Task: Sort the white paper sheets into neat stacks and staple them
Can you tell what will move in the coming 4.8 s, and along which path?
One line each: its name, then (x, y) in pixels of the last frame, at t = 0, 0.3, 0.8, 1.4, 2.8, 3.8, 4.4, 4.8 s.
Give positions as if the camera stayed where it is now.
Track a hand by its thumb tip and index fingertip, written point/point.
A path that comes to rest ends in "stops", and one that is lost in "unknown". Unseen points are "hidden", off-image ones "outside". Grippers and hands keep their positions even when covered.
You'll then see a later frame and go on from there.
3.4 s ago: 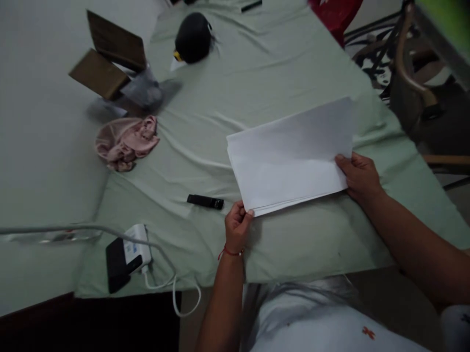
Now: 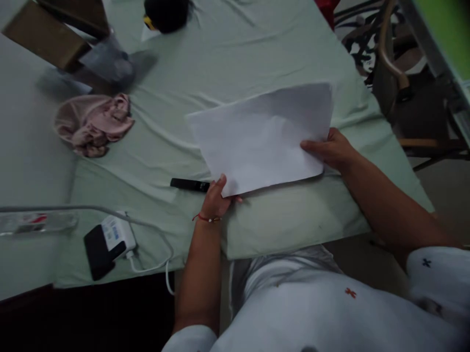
stack of white paper sheets: (264, 140) (267, 145) (252, 135) (251, 142) (270, 165) (278, 166) (250, 165) (246, 164)
left hand: (227, 172)/(234, 172) (246, 181)/(242, 190) (238, 180)/(234, 185) (240, 184)/(233, 185) (234, 183)/(231, 198) (226, 196)/(221, 194) (185, 207)/(180, 191) (189, 203)/(184, 179)
right hand: (300, 145)/(304, 141) (300, 149)/(306, 147) (299, 141)/(309, 151) (306, 135)/(308, 139) (325, 117)/(328, 132) (302, 190)/(308, 192) (278, 189)/(289, 188) (274, 185)/(280, 186)

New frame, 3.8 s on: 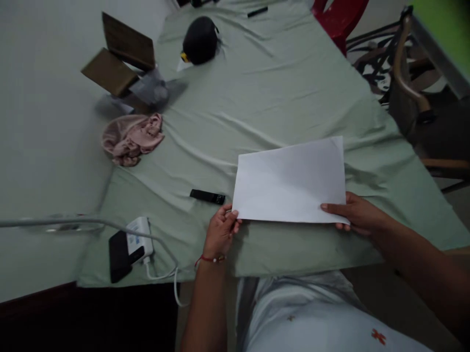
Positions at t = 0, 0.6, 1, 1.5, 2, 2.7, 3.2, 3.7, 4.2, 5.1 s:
stack of white paper sheets: (292, 183) (265, 180) (261, 179) (262, 177) (264, 174) (283, 175) (288, 158) (289, 157) (290, 151) (290, 146)
left hand: (240, 209)/(235, 206) (201, 217)/(198, 201) (204, 213)/(203, 190) (206, 212)/(206, 190) (214, 213)/(212, 190) (250, 185)/(251, 187) (256, 192)/(251, 184) (242, 186)/(244, 199) (244, 187)/(245, 197) (250, 191)/(243, 189)
right hand: (316, 209)/(322, 211) (292, 205)/(303, 205) (288, 201)/(294, 203) (287, 199)/(292, 202) (289, 187)/(292, 189) (320, 172)/(327, 171) (329, 148)/(333, 152) (329, 150)/(331, 151) (332, 145)/(333, 149) (334, 144)/(334, 146)

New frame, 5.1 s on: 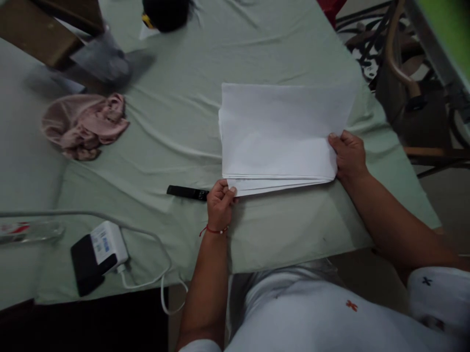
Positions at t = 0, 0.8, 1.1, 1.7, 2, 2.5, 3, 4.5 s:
stack of white paper sheets: (281, 137) (278, 152) (277, 155) (275, 162) (278, 160) (285, 164) (288, 165) (282, 168)
left hand: (237, 188)/(230, 185) (225, 186)/(228, 184) (229, 181)/(229, 185) (240, 189)/(228, 191) (224, 182)/(225, 190) (238, 187)/(238, 188) (243, 191)/(238, 195) unknown
right hand: (326, 134)/(326, 137) (323, 139)/(323, 143) (320, 139)/(322, 141) (318, 139)/(325, 139) (319, 142)/(327, 140) (324, 142)/(331, 141) (326, 143)/(332, 141) (323, 142)/(328, 148)

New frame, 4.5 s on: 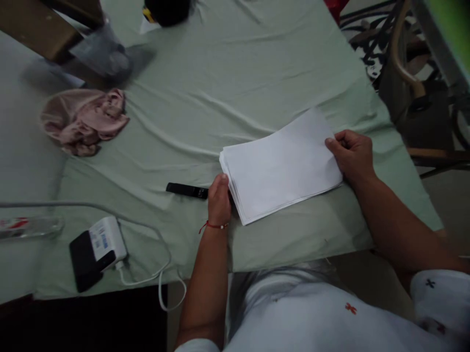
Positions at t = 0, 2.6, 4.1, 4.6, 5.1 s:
stack of white paper sheets: (282, 167) (266, 161) (253, 151) (259, 160) (267, 155)

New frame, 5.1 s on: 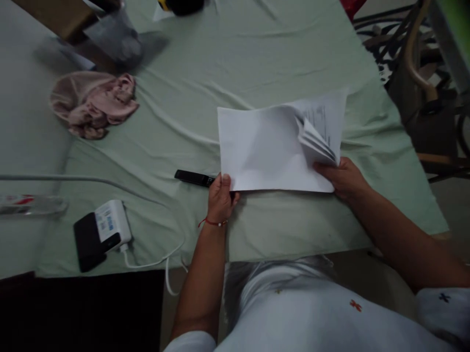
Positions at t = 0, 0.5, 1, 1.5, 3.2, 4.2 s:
stack of white paper sheets: (279, 148) (291, 157) (292, 162) (263, 159) (300, 150) (288, 168)
left hand: (231, 172)/(233, 178) (233, 177)/(229, 178) (224, 185)/(222, 187) (187, 200)/(185, 183) (217, 171)/(235, 172) (247, 174)/(246, 174)
right hand: (311, 165)/(316, 165) (318, 174)/(324, 175) (317, 182)/(320, 183) (289, 177)/(296, 177) (335, 155)/(341, 159) unknown

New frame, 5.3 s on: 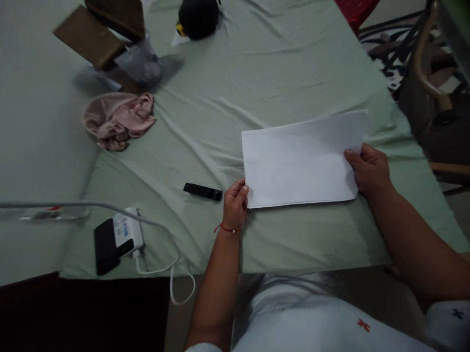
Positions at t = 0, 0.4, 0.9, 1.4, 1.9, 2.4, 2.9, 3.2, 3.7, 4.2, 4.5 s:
stack of white paper sheets: (303, 163) (303, 163) (304, 161) (306, 157) (302, 165) (300, 168) (301, 163) (301, 157) (293, 164) (296, 162) (288, 154)
left hand: (251, 186)/(251, 181) (257, 189)/(250, 190) (248, 193)/(249, 188) (258, 187)/(247, 178) (255, 190)/(264, 201) (260, 197)/(253, 204) (243, 193)/(236, 190) (244, 178)/(240, 172) (255, 192)/(245, 185) (260, 193)/(251, 185) (262, 186)/(260, 194)
right hand: (341, 152)/(342, 149) (342, 152)/(342, 148) (343, 151)/(345, 147) (345, 150)/(346, 146) (339, 153)/(339, 155) (336, 155)/(338, 159) (343, 153)/(341, 151) (352, 153)/(352, 145) (332, 168)/(340, 163) (326, 177)/(326, 169) (336, 162)/(333, 161)

